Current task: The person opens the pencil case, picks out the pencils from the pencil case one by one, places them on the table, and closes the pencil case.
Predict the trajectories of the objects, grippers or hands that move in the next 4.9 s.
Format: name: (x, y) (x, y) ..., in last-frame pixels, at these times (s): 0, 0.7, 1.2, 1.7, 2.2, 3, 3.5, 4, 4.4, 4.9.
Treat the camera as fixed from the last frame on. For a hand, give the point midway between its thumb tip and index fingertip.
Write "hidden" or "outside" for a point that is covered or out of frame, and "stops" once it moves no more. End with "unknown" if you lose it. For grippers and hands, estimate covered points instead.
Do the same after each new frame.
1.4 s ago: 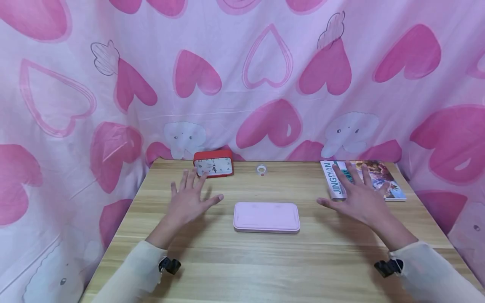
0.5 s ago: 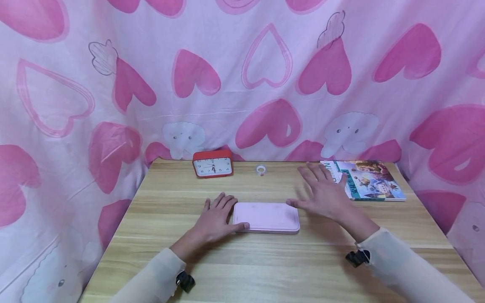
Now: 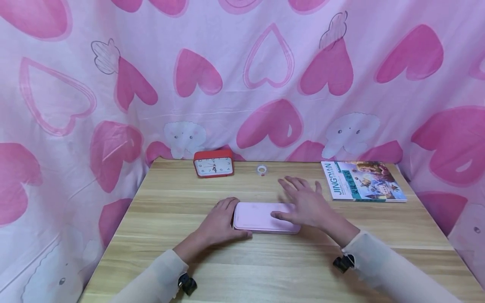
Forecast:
right hand: (276, 198) (263, 223) (264, 224) (265, 224) (264, 223) (268, 193) (285, 181) (287, 191) (288, 212) unknown

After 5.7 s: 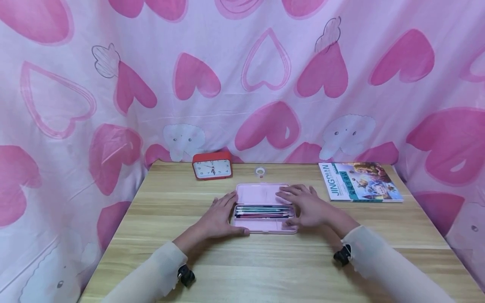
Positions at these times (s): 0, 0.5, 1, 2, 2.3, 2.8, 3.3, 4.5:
green pencil with eraser: hidden hidden (261, 209) (281, 199) (300, 197) (322, 208) stops
right hand: (280, 211) (269, 212) (269, 213) (291, 202) (311, 202) (333, 211) (336, 212) (308, 204)

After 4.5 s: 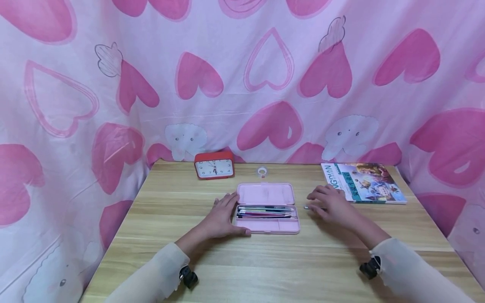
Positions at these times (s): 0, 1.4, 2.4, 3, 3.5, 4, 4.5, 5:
red striped pencil: (264, 215) (265, 213) (277, 203) (309, 200) (327, 209) stops
right hand: (310, 205) (277, 217) (292, 207) (324, 205) (343, 213) stops

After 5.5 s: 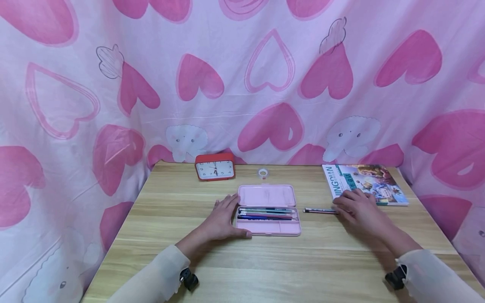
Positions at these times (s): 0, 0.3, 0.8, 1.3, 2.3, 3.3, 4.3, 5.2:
blue-green pencil: hidden hidden hidden hidden (264, 212) (265, 209) (315, 208) (331, 215)
right hand: (336, 210) (319, 205) (293, 210) (281, 217) (280, 215) (282, 212) (337, 213) (347, 219)

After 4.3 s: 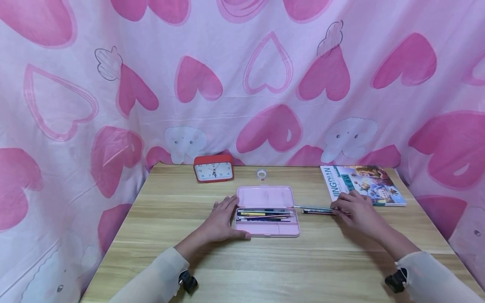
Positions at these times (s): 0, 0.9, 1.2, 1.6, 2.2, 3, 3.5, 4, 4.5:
blue-green pencil: (313, 209) (329, 216) stops
right hand: (335, 214) (345, 219) (345, 220) (342, 218) (307, 206) (279, 215) stops

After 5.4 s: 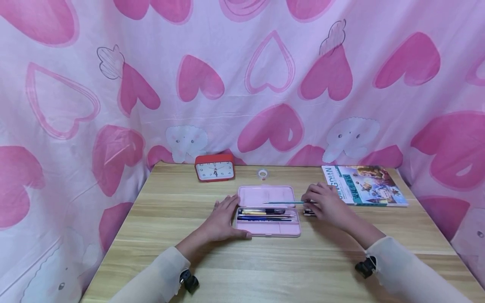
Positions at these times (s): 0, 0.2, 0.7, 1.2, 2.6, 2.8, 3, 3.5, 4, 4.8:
teal pencil: (293, 203) (302, 202) (319, 207) (333, 216) stops
right hand: (305, 206) (314, 206) (335, 211) (347, 219) (347, 221) (345, 219) (339, 215) (313, 205) (287, 210) (281, 218)

